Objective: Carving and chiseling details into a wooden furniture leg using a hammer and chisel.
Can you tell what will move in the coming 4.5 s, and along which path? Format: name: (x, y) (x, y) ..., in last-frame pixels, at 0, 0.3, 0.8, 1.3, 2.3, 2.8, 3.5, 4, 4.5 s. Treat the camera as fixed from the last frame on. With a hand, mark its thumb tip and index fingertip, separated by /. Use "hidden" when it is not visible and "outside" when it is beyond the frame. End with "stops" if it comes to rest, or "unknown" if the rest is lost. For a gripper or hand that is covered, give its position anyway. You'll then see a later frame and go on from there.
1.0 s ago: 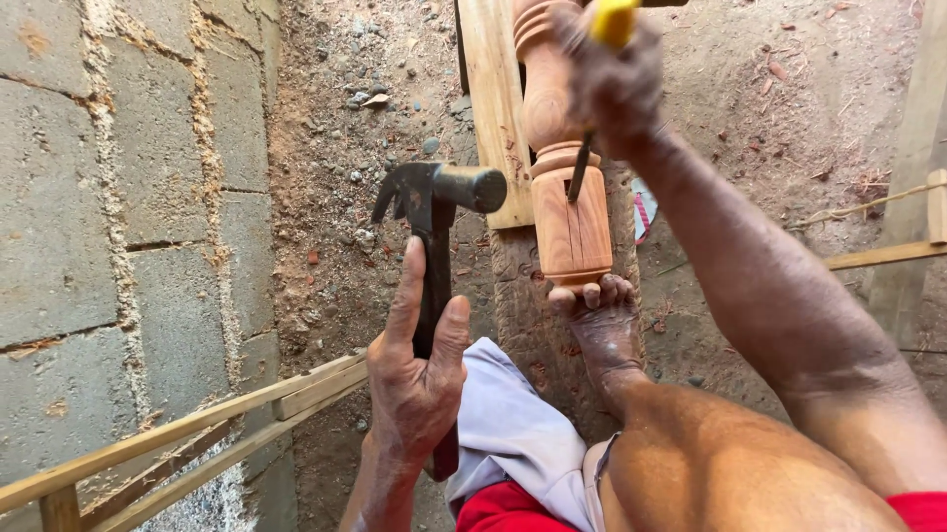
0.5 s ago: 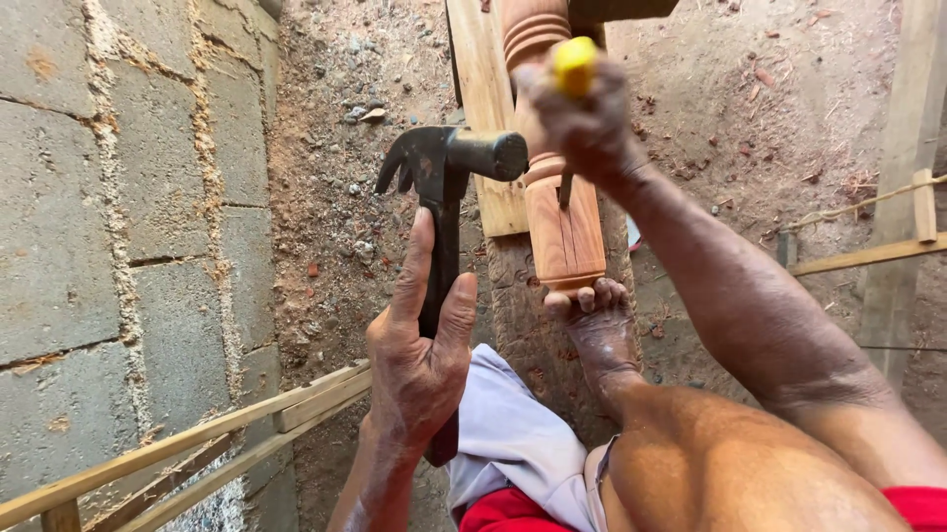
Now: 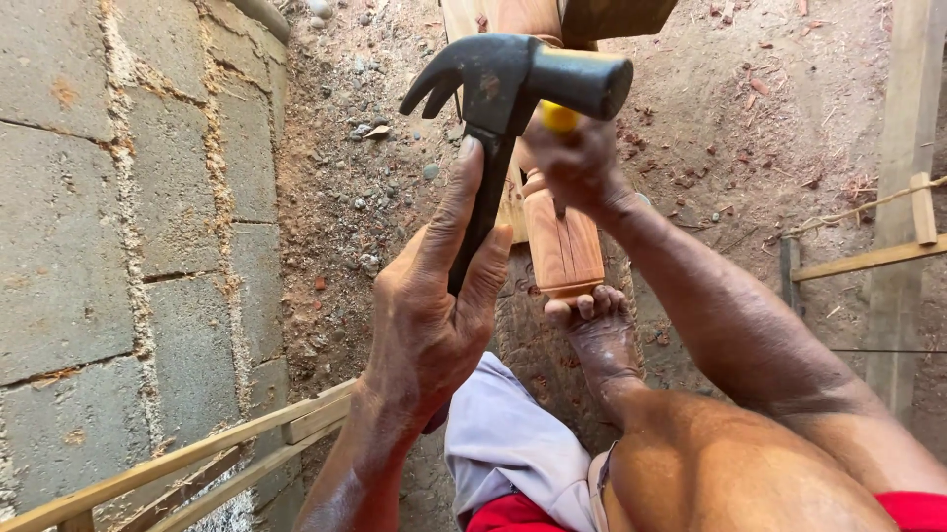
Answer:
black claw hammer: (485, 185) (480, 182) (438, 40) (386, 53) (438, 246) (446, 289) (453, 278) (451, 265) (479, 158)
yellow-handled chisel: (558, 127) (565, 133) (561, 142) (564, 137) (586, 305) (633, 102) (632, 110) (595, 105) (576, 121)
left hand: (504, 234)/(467, 154) (498, 238)/(463, 153) (485, 112)/outside (508, 102)/outside (469, 295)/(418, 218) (473, 330)/(423, 262) (476, 318)/(432, 252) (475, 307)/(429, 239) (487, 225)/(443, 134)
right hand: (523, 131)/(527, 130) (528, 131)/(531, 133) (521, 127)/(534, 150) (525, 125)/(535, 136) (536, 267)/(562, 265) (572, 111)/(593, 127) (608, 52)/(614, 82) (504, 118)/(523, 138) (530, 100)/(540, 119)

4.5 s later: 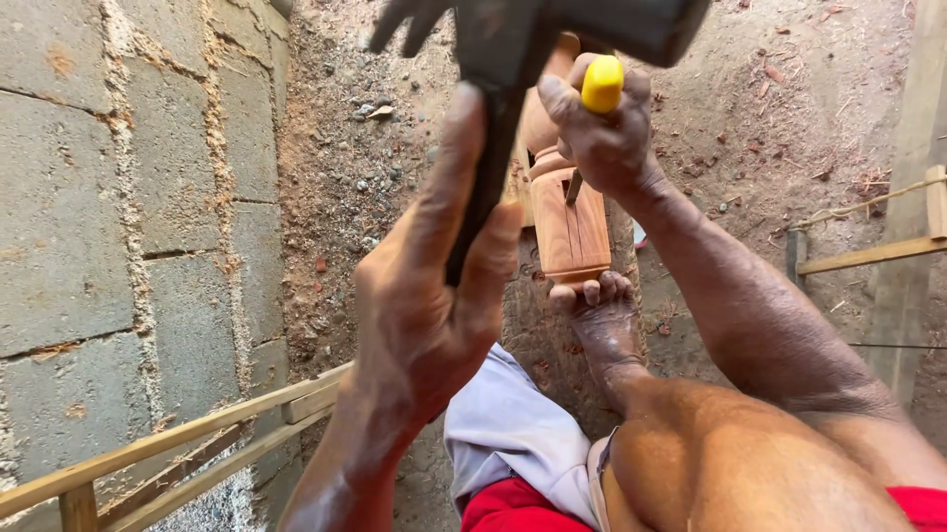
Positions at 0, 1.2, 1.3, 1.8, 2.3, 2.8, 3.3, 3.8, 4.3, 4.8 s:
black claw hammer: (496, 148) (372, 305) (549, 12) (534, 175) (448, 236) (448, 268) (450, 258) (450, 259) (485, 159) (539, 47)
yellow-handled chisel: (595, 111) (586, 128) (585, 128) (580, 137) (589, 304) (693, 57) (644, 87) (568, 107) (597, 121) (587, 141)
left hand: (501, 219)/(459, 121) (533, 152)/(546, 57) (541, 193)/(544, 105) (528, 193)/(529, 104) (468, 288)/(424, 207) (468, 316)/(420, 238) (471, 307)/(427, 232) (470, 309)/(427, 235) (493, 224)/(452, 131) (554, 133)/(551, 25)
right hand: (547, 87)/(556, 107) (543, 112)/(556, 135) (542, 114)/(556, 138) (526, 114)/(546, 139) (543, 324)/(558, 299) (588, 130)/(610, 141) (612, 38)/(624, 63) (605, 37)/(613, 65) (549, 98)/(556, 121) (548, 117)/(555, 138)

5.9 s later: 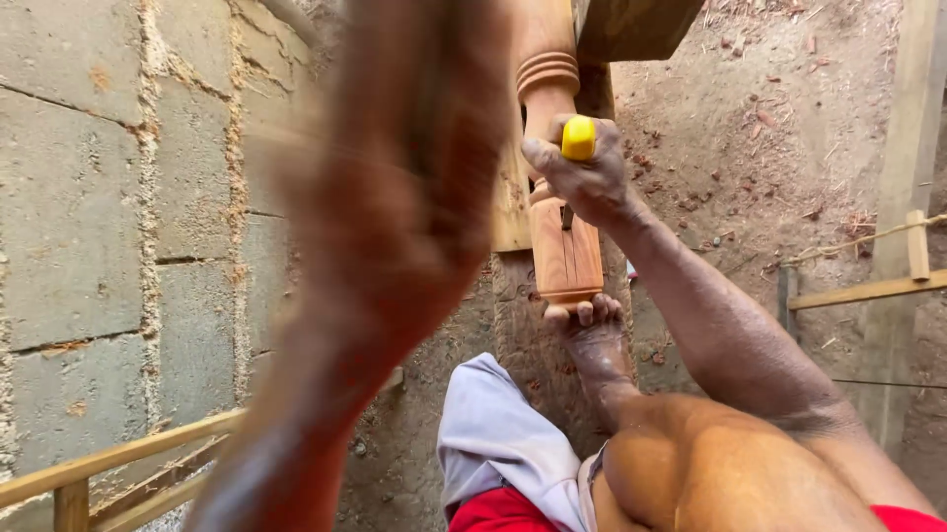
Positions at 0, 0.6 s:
black claw hammer: (422, 89) (458, 235)
yellow-handled chisel: (577, 152) (584, 325)
left hand: (520, 122)/(514, 35) (473, 286)/(438, 212)
right hand: (540, 145)/(550, 163) (536, 325)/(567, 318)

